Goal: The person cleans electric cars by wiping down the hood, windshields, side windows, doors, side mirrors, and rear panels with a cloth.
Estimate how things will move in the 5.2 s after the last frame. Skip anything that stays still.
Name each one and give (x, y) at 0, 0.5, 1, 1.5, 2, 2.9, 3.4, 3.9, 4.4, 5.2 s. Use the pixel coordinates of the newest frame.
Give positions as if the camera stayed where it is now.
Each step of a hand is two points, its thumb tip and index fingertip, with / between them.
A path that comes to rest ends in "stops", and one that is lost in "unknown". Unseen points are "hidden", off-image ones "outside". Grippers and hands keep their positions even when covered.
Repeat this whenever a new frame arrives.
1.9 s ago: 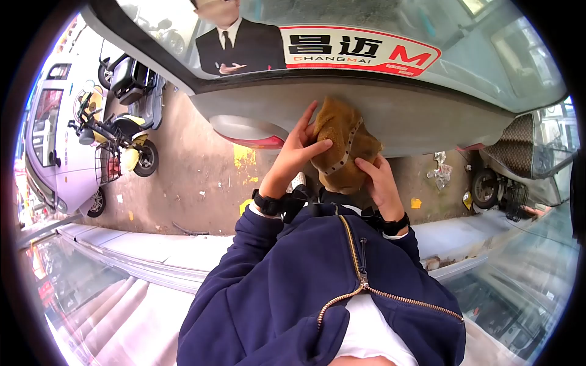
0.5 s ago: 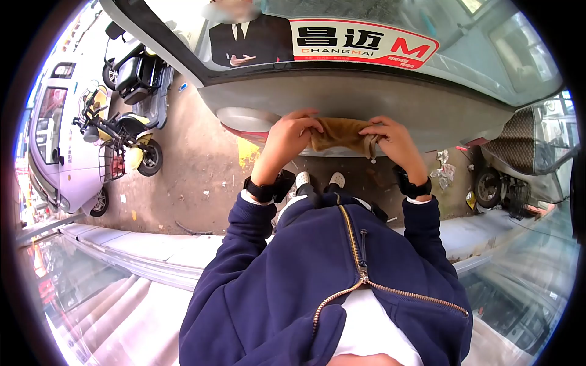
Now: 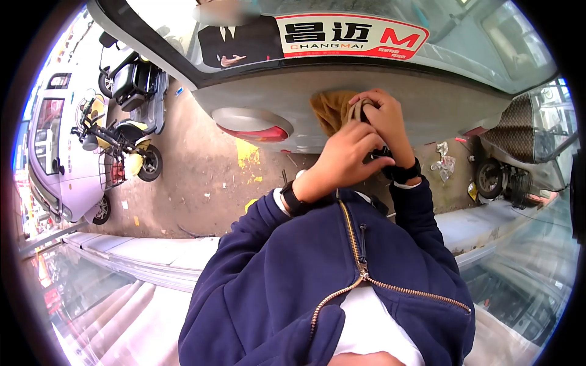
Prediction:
brown cleaning cloth: (337, 112) (336, 116) (348, 127) (312, 148) (282, 125) (233, 115) (238, 117) (265, 133) (268, 137) (307, 105)
left hand: (386, 161)/(376, 146) (377, 160)/(365, 159) (201, 160)/(189, 141) (293, 142)/(284, 126) (262, 136)/(258, 133) (221, 127)/(212, 119) (222, 131)/(220, 127) (260, 141)/(249, 137) (259, 143)/(264, 147) (297, 117)/(293, 118)
right hand: (365, 106)/(353, 100) (362, 112)/(349, 107) (377, 129)/(363, 123) (338, 145)/(317, 140) (312, 134)/(297, 117) (226, 132)/(209, 121) (227, 132)/(210, 123) (258, 148)/(243, 141) (270, 151)/(256, 144) (319, 118)/(314, 95)

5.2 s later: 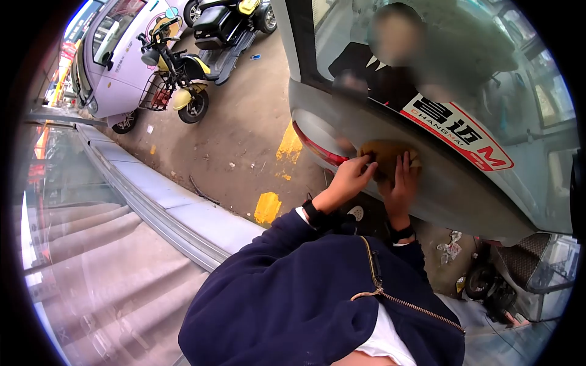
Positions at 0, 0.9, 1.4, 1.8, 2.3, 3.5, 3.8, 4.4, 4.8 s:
brown cleaning cloth: (388, 160) (401, 136) (439, 179) (411, 176) (413, 185) (322, 104) (336, 109) (418, 149) (485, 204)
left hand: (375, 166)/(370, 162) (396, 165)/(399, 138) (428, 190)/(440, 176) (401, 167)/(396, 151) (394, 166)/(391, 159) (322, 117)/(309, 94) (341, 131)/(332, 106) (422, 170)/(420, 144) (487, 220)/(499, 206)
right hand: (390, 176)/(399, 156) (397, 160)/(405, 139) (435, 193)/(454, 180) (404, 196)/(420, 177) (426, 206)/(436, 190) (325, 114)/(319, 95) (343, 127)/(341, 108) (425, 171)/(424, 160) (486, 216)/(491, 208)

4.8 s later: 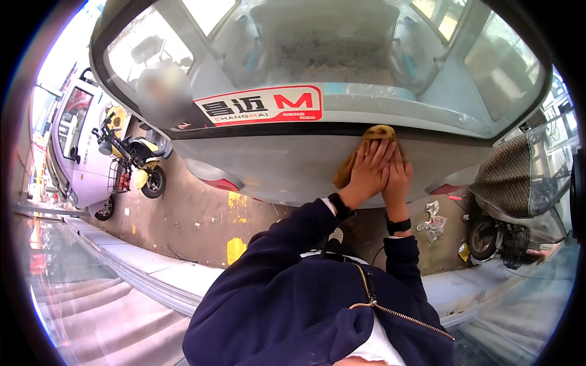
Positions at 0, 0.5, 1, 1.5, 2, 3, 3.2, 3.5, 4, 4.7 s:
brown cleaning cloth: (373, 152) (367, 168) (319, 183) (293, 193) (289, 207) (264, 216) (273, 221) (292, 219) (293, 225) (274, 221)
left hand: (387, 167)/(391, 143) (340, 183)/(347, 165) (273, 179)/(274, 164) (261, 174)/(267, 161) (269, 192)/(264, 196) (210, 195)/(216, 190) (226, 198)/(226, 187) (266, 222)/(261, 211) (292, 234)/(295, 238) (262, 221)/(265, 217)
right hand: (385, 164)/(388, 151) (391, 171)/(392, 164) (354, 177)/(354, 160) (327, 194)/(328, 186) (321, 197)/(321, 192) (308, 221)/(311, 212) (310, 212)/(316, 207) (305, 214)/(312, 211) (282, 225)/(286, 224) (300, 210)/(306, 205)

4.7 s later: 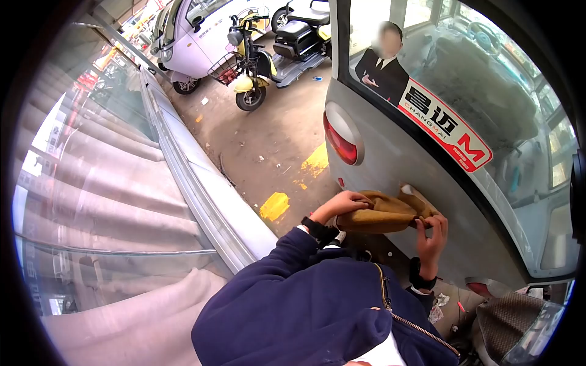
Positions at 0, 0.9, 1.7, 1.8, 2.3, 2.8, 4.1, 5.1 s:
brown cleaning cloth: (383, 212) (394, 210) (435, 176) (435, 178) (413, 182) (431, 191) (411, 193) (432, 167)
left hand: (367, 205)/(368, 203) (354, 177)/(348, 174) (428, 186)/(434, 164) (428, 186)/(434, 165) (412, 194)/(416, 185) (423, 180)/(432, 174) (404, 190)/(417, 180) (428, 155)/(440, 152)
right hand: (416, 222)/(425, 221) (447, 237)/(448, 228) (436, 191)/(452, 180) (436, 191)/(452, 180) (420, 208)/(426, 202) (439, 201)/(447, 193) (417, 205)/(420, 188) (439, 170)/(446, 149)

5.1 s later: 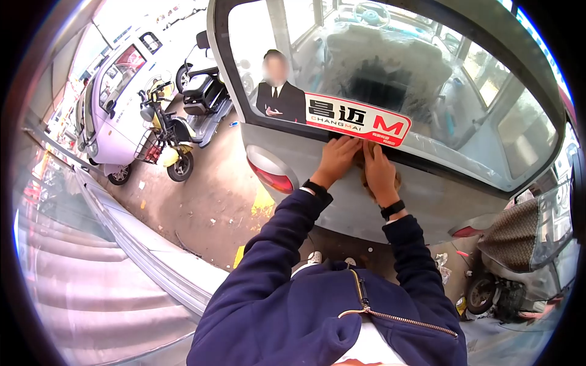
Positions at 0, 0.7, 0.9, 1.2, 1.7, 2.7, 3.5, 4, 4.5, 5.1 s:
brown cleaning cloth: (361, 160) (337, 221) (340, 226) (354, 193) (385, 67) (352, 183) (354, 206) (355, 218) (357, 203) (393, 90)
left hand: (352, 152)/(361, 143) (333, 221)/(336, 212) (336, 233)/(332, 227) (339, 199)/(335, 187) (371, 70)/(371, 55) (344, 191)/(339, 183) (350, 203)/(350, 178) (334, 204)/(334, 189) (333, 212)/(337, 207) (370, 106)/(371, 83)
right hand: (368, 159)/(366, 138) (354, 218)/(346, 209) (352, 218)/(345, 209) (373, 201)/(365, 191) (408, 73)/(395, 54) (369, 190)/(363, 178) (365, 211)/(365, 208) (386, 217)/(385, 218) (389, 210)/(389, 205) (395, 110)/(427, 82)

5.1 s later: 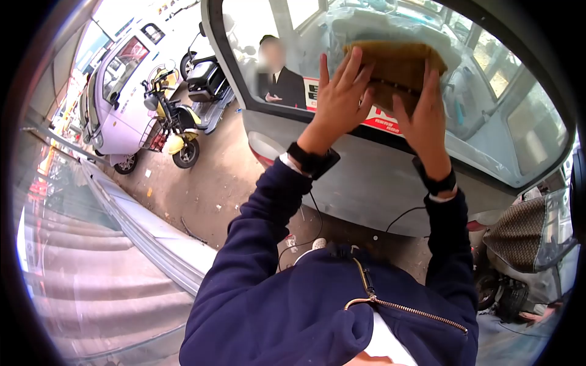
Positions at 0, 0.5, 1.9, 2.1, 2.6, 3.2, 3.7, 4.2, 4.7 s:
brown cleaning cloth: (394, 73) (401, 44) (309, 135) (334, 137) (469, 188) (455, 188) (353, 152) (288, 144) (298, 151)
left hand: (370, 90)/(371, 66) (383, 64)/(382, 39) (307, 153)/(301, 132) (334, 156)/(327, 134) (465, 200)/(472, 182) (442, 199)/(452, 186) (341, 171)/(341, 154) (283, 167)/(276, 152) (293, 166)/(289, 150)
right hand: (397, 95)/(431, 66) (391, 62)/(403, 36) (308, 152)/(304, 136) (335, 154)/(333, 140) (471, 195)/(474, 185) (446, 191)/(452, 183) (342, 158)/(345, 150) (284, 159)/(278, 150) (308, 161)/(302, 150)

